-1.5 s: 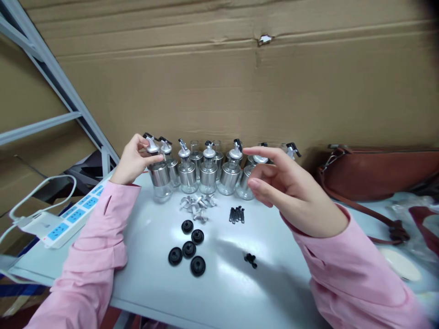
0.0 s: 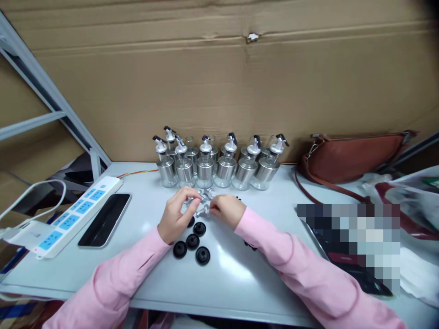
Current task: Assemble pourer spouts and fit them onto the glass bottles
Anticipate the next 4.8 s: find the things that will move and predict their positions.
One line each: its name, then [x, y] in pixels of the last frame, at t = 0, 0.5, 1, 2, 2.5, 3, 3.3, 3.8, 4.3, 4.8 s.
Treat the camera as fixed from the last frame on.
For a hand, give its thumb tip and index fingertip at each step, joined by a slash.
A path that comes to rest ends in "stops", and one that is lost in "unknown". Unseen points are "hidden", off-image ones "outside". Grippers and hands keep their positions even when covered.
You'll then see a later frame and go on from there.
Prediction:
silver pourer spout body: [208, 207] [222, 211] [219, 219] [219, 225] stops
left hand: [196, 199]/[199, 200] [213, 222]/[222, 209] [218, 229]/[221, 215] [211, 224]/[217, 225] stops
right hand: [212, 210]/[210, 213] [223, 211]/[223, 223] [219, 222]/[230, 239] [238, 233]/[240, 239] [246, 231]/[244, 234] [251, 224]/[246, 224] [257, 224]/[252, 224] [252, 236]/[255, 234] [244, 233]/[251, 232] [244, 234]/[252, 233]

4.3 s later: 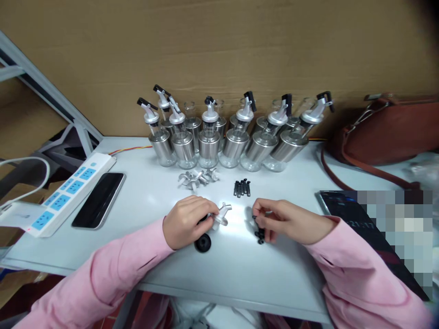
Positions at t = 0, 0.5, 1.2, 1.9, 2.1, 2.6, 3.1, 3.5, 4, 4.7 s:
small black spout tip: hidden hidden hidden hidden hidden [253, 221] [248, 202] [240, 211] [237, 215] [238, 217]
right hand: [250, 223]/[258, 221] [251, 225]/[259, 223] [256, 240]/[263, 238] [262, 249]/[268, 241] [264, 242]/[269, 236] [251, 222]/[257, 223] [249, 204]/[250, 208] [240, 206]/[241, 219] [236, 210]/[239, 224] [240, 215]/[226, 200]

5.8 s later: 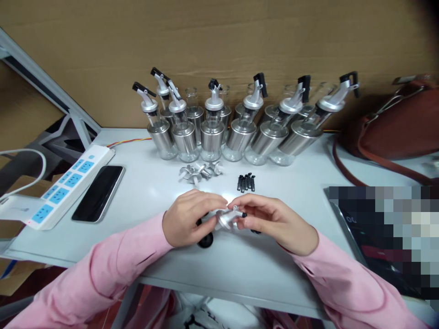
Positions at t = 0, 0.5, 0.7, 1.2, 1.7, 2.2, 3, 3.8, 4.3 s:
silver pourer spout body: [228, 218] [243, 201] [244, 197] [245, 191] [241, 202] [239, 207] [237, 212] [238, 213] [229, 202]
small black spout tip: [244, 215] [260, 198] [261, 194] [263, 189] [259, 200] [258, 204] [255, 209] [257, 213] hidden
black ribbed round stopper: hidden [203, 207] [208, 201] [222, 199] [227, 207] [226, 212] [226, 218] [226, 216] [227, 207]
left hand: [215, 217]/[226, 208] [202, 208]/[212, 201] [208, 204]/[214, 201] [213, 202]/[218, 201] [220, 213]/[219, 208] [222, 221]/[239, 196] [226, 226]/[236, 207] [223, 223]/[237, 204] [227, 216]/[228, 197]
right hand: [240, 221]/[230, 208] [259, 201]/[247, 195] [259, 196]/[248, 192] [259, 192]/[250, 185] [256, 202]/[243, 196] [256, 207]/[241, 200] [254, 212]/[243, 207] [256, 217]/[245, 208] [235, 209]/[232, 199]

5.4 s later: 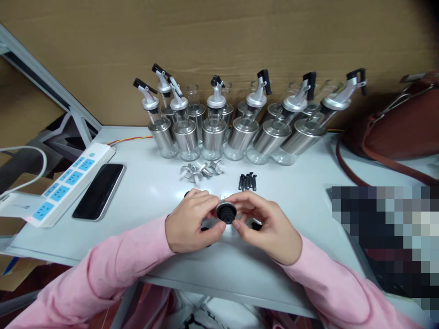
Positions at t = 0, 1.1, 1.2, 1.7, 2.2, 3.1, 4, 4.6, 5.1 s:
small black spout tip: hidden hidden hidden hidden [221, 188] [223, 197] [234, 197] [231, 194] hidden
black ribbed round stopper: [226, 213] [227, 219] [228, 219] [228, 217] [229, 215] [221, 226] [219, 221] [219, 221] [220, 225]
black pourer flip lever: hidden hidden hidden hidden hidden [254, 185] [245, 192] [237, 195] [236, 202]
left hand: [226, 222]/[216, 221] [219, 227]/[210, 226] [219, 227]/[210, 226] [220, 224]/[214, 224] [230, 223]/[229, 205] [224, 225]/[230, 219] [220, 220]/[233, 216] [219, 219]/[232, 216] [223, 221]/[231, 221]
right hand: [234, 223]/[226, 205] [234, 231]/[226, 217] [234, 231]/[226, 218] [236, 229]/[229, 215] [235, 219]/[238, 209] [258, 191]/[254, 190] [246, 198]/[251, 203] [237, 208]/[248, 212] [233, 216]/[246, 218]

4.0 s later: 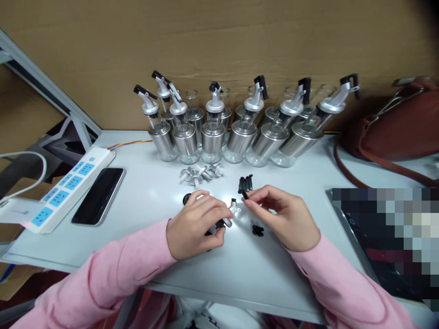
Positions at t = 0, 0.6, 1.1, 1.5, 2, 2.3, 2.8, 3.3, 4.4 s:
silver pourer spout body: [230, 213] [230, 212] [230, 214] [231, 227] [231, 227] [233, 227] [233, 229] [233, 225] [231, 224]
black ribbed round stopper: [219, 225] [219, 224] [220, 229] [219, 237] [219, 237] [219, 237] [221, 238] [220, 233] [221, 233]
black pourer flip lever: [245, 195] [238, 198] [237, 205] [240, 214] [242, 217] [243, 218] [243, 221] [242, 215] [238, 213]
left hand: [220, 223]/[233, 219] [220, 222]/[233, 220] [224, 224]/[232, 225] [227, 235]/[233, 234] [229, 239]/[232, 236] [229, 239]/[234, 237] [228, 239]/[233, 237] [227, 233]/[233, 232] [232, 241]/[230, 230]
right hand: [246, 201]/[251, 206] [237, 211]/[249, 215] [233, 219]/[247, 221] [245, 222]/[240, 215] [248, 229]/[234, 221] [245, 228]/[231, 219] [243, 229]/[228, 218] [236, 229]/[231, 218] [239, 227]/[228, 220]

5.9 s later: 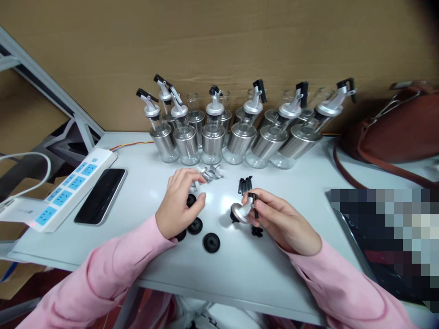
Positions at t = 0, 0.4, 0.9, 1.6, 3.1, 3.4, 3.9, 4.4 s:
glass bottle with steel sleeve: [196, 122] [196, 122] [196, 122] [194, 120] [229, 206] [233, 210] [234, 214] [235, 219]
silver pourer spout body: [242, 211] [242, 213] [246, 209] [254, 202] [318, 193] [290, 166] [255, 183] [258, 191]
black ribbed round stopper: [235, 217] [235, 218] [239, 215] [246, 209] [307, 209] [281, 185] hidden hidden
black pourer flip lever: [254, 203] [254, 204] [258, 200] [265, 195] hidden hidden hidden hidden
left hand: [202, 192]/[205, 184] [194, 184]/[197, 176] [170, 157]/[151, 141] [199, 100]/[191, 95] [254, 205]/[246, 182] [251, 205]/[252, 178] [252, 218]/[263, 225] [255, 232]/[268, 236]
right hand: [252, 199]/[243, 204] [253, 201]/[243, 206] [258, 199]/[246, 202] [266, 193]/[251, 196] [316, 132]/[311, 173] [281, 112]/[283, 154] [243, 155]/[250, 176] [252, 160]/[261, 195]

